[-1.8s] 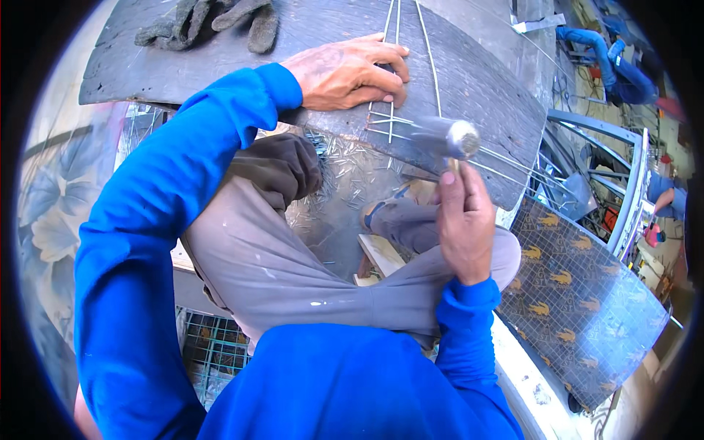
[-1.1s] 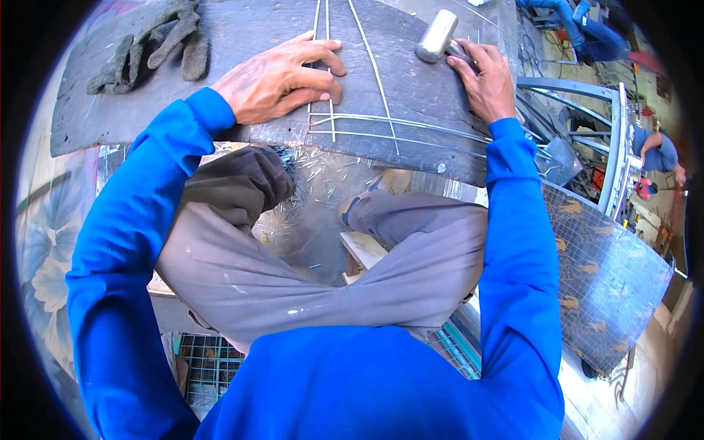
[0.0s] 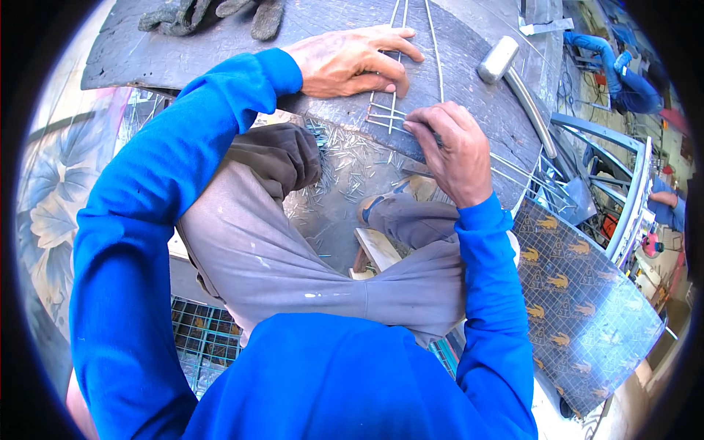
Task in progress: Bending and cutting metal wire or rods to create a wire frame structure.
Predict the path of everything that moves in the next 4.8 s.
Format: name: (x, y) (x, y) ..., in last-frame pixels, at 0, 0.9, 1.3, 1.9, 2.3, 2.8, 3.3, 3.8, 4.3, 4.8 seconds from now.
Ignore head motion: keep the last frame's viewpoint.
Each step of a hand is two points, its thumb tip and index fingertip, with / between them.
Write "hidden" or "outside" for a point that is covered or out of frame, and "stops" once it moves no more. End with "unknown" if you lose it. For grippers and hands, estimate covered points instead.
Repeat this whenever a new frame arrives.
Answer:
wire frame of crossed metal rods: (429, 125) (429, 124) (429, 121) (430, 127) (428, 125) (432, 127) (444, 130) (432, 123) stops
left hand: (388, 86)/(394, 84) (368, 124)/(372, 101) (377, 122)/(374, 96) (388, 131)/(394, 96) (386, 133)/(397, 96) (391, 128)/(397, 106) (392, 119)/(396, 109) (393, 118)/(394, 110) (392, 117)/(393, 107) (384, 114)/(387, 106)
right hand: (411, 128)/(416, 119) (406, 121)/(412, 116) (400, 118)/(406, 114) (405, 121)/(410, 115) (405, 120)/(409, 117) (410, 127)/(415, 120) (461, 84)/(465, 81) (431, 82)/(437, 87) (436, 82)/(442, 86) (485, 152)/(483, 140)

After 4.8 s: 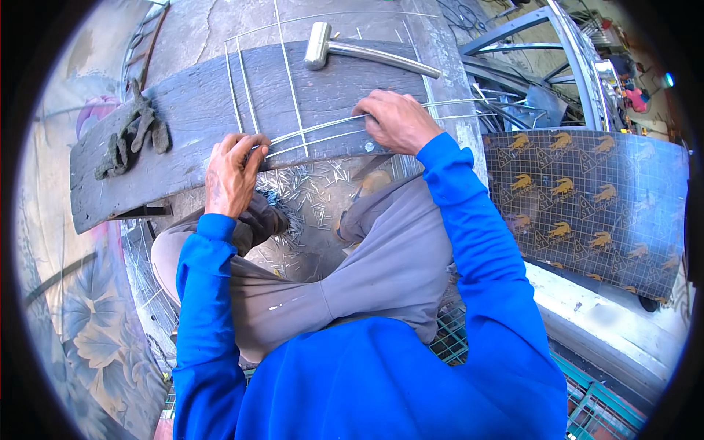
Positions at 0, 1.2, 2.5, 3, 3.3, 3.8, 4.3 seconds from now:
left hand: (262, 149)/(263, 142) (266, 147)/(266, 141) (267, 149)/(269, 142) (266, 151)/(268, 144) (266, 152)/(267, 145) (266, 151)/(265, 145) (274, 157)/(269, 144)
right hand: (365, 120)/(361, 112) (329, 128)/(333, 120) (321, 139)/(322, 132) (328, 107)/(330, 105) (346, 98)/(346, 89) (354, 94)/(352, 75) (355, 92)/(353, 73)

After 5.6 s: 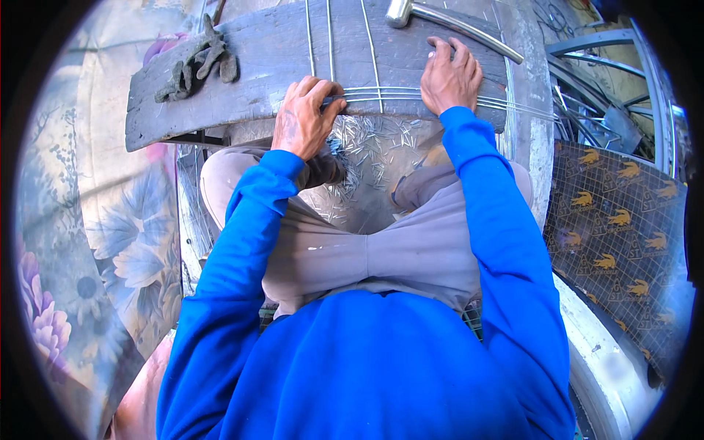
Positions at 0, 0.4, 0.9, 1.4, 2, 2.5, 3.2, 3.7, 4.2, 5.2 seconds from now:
steel hammer: (438, 19) (438, 19) (438, 19) (434, 18) outside (375, 89) (374, 49) (380, 63) (387, 88) (442, 31)
left hand: (344, 102)/(336, 93) (362, 107)/(345, 88) (437, 108)/(429, 63) (449, 107)/(437, 74) (449, 105)/(437, 74) (451, 110)/(442, 74) stops
right hand: (430, 58)/(433, 39) (431, 57)/(433, 38) (429, 56)/(436, 35) (468, 48)/(472, 36) (442, 20)/(456, 39) (396, 119)/(409, 113) (399, 92)/(409, 75) (398, 101)/(409, 84) (407, 129)/(414, 104) (465, 50)/(479, 41)

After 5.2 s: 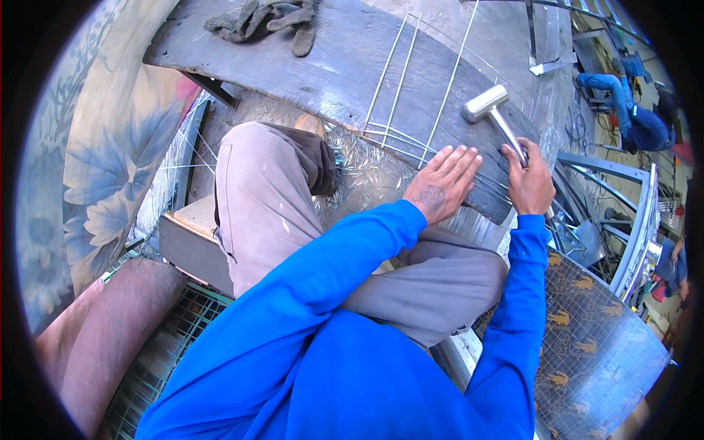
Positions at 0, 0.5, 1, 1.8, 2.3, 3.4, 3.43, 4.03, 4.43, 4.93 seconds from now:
wire frame of crossed metal rods: (423, 150) (427, 150) (432, 152) (423, 156) (427, 159) (430, 161) stops
right hand: (507, 147)/(521, 143) (495, 146)/(496, 139) (471, 177)/(471, 168) (447, 171)/(448, 164) (447, 171)/(452, 166) (444, 170)/(444, 168) (444, 170)/(443, 168) (440, 167)/(439, 166) stops

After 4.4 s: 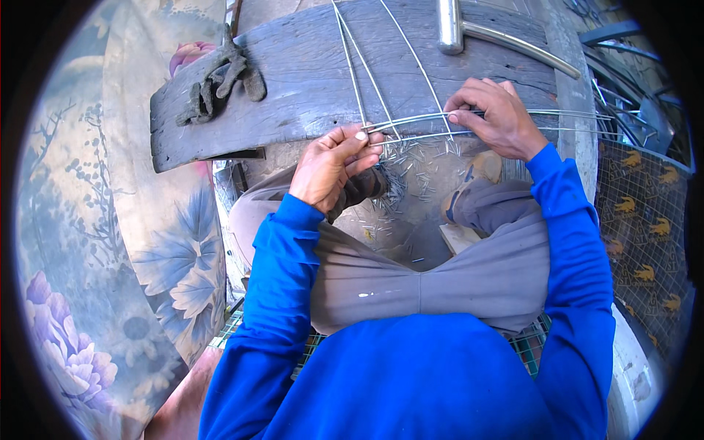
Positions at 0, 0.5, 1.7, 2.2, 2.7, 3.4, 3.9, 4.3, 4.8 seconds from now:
wire frame of crossed metal rods: (443, 115) (443, 114) (452, 115) (470, 121) stops
left hand: (360, 140)/(364, 131) (357, 137)/(367, 127) (374, 138)/(384, 133) (399, 148)/(407, 143) (406, 149)/(411, 144) stops
right hand: (452, 117)/(454, 114) (453, 119)/(457, 112) (459, 110)/(466, 101) (436, 155)/(448, 157) (436, 146)/(444, 130) (439, 148)/(438, 130) (440, 147)/(435, 126) (437, 148)/(432, 126) (436, 150)/(428, 128)

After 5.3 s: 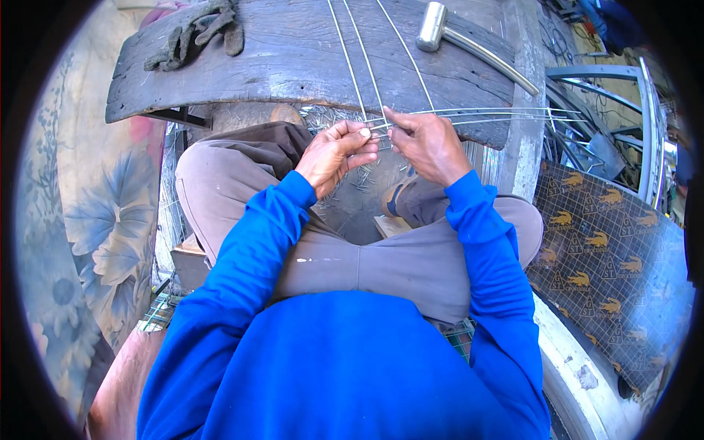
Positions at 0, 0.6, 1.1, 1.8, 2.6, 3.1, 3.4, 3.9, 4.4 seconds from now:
wire frame of crossed metal rods: (433, 112) (432, 114) (430, 115) (431, 116) (413, 117) (413, 116) (413, 117) (405, 117) (403, 119)
left hand: (364, 133)/(367, 130) (374, 132)/(381, 122) (380, 120)/(382, 124) (380, 121)/(385, 121) (379, 120)/(383, 123) (377, 120)/(384, 121) (377, 121)/(385, 120) (375, 108)/(385, 115) (372, 107)/(391, 117)
right hand: (392, 131)/(387, 110) (402, 137)/(386, 118) (418, 134)/(403, 118) (434, 138)/(435, 127) (415, 140)/(414, 130) (421, 138)/(419, 129) (419, 137)/(417, 129) (411, 139)/(408, 129) (407, 141)/(404, 130)

